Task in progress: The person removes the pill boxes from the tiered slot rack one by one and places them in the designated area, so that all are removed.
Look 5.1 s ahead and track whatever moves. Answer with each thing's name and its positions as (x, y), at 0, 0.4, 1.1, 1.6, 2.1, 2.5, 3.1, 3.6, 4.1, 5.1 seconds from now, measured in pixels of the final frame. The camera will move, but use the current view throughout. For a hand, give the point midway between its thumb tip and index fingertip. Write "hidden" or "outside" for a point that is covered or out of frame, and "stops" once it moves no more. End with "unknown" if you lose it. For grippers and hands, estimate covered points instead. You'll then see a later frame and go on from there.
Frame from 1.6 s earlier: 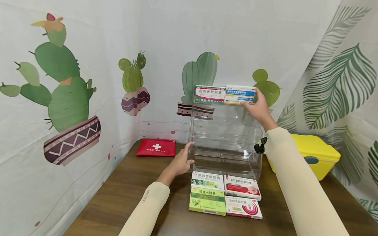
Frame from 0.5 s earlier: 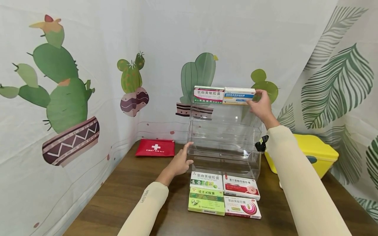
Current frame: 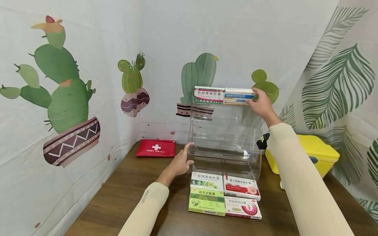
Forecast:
blue, white and yellow pill box: (239, 96) (239, 97) (239, 97) (240, 96) (244, 89) (248, 84) (251, 102) (252, 118) (256, 127) (265, 151)
right hand: (252, 94) (251, 94) (254, 92) (255, 91) (261, 86) (267, 82) (271, 100) (272, 115) (278, 124) (289, 145)

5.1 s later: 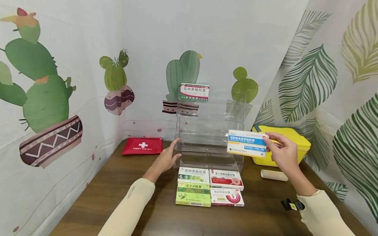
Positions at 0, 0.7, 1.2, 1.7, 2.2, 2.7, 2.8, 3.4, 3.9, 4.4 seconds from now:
blue, white and yellow pill box: (247, 144) (247, 162) (254, 170) (256, 171) (256, 177) (251, 177) (250, 176) (247, 176) (245, 176) (237, 178)
right hand: (267, 137) (266, 153) (272, 161) (275, 166) (273, 171) (269, 174) (268, 173) (266, 175) (264, 175) (262, 174)

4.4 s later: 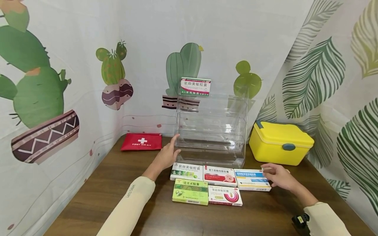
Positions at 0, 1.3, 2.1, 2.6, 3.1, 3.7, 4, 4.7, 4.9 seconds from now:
right hand: (263, 172) (259, 153) (246, 139) (236, 130) (226, 121) (218, 107) (216, 102) (216, 93) (215, 91)

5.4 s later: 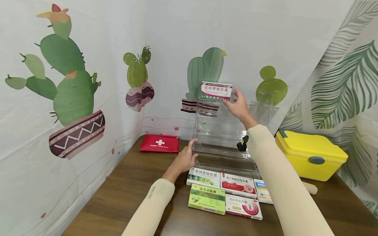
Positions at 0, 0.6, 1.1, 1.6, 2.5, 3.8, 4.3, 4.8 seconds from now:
white, magenta and green pill box: (216, 91) (216, 92) (216, 91) (217, 90) (237, 76) (250, 116) (250, 134) (253, 158)
right hand: (231, 94) (230, 91) (230, 89) (232, 85) (254, 75) (276, 113) (276, 131) (276, 151)

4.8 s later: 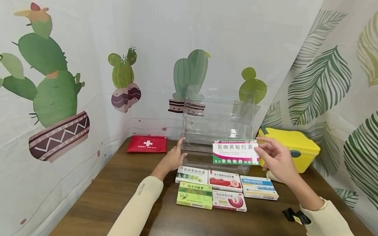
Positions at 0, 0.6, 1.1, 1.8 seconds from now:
white, magenta and green pill box: (236, 152) (242, 170) (251, 190) (275, 206)
right hand: (257, 145) (257, 162) (266, 182) (289, 199)

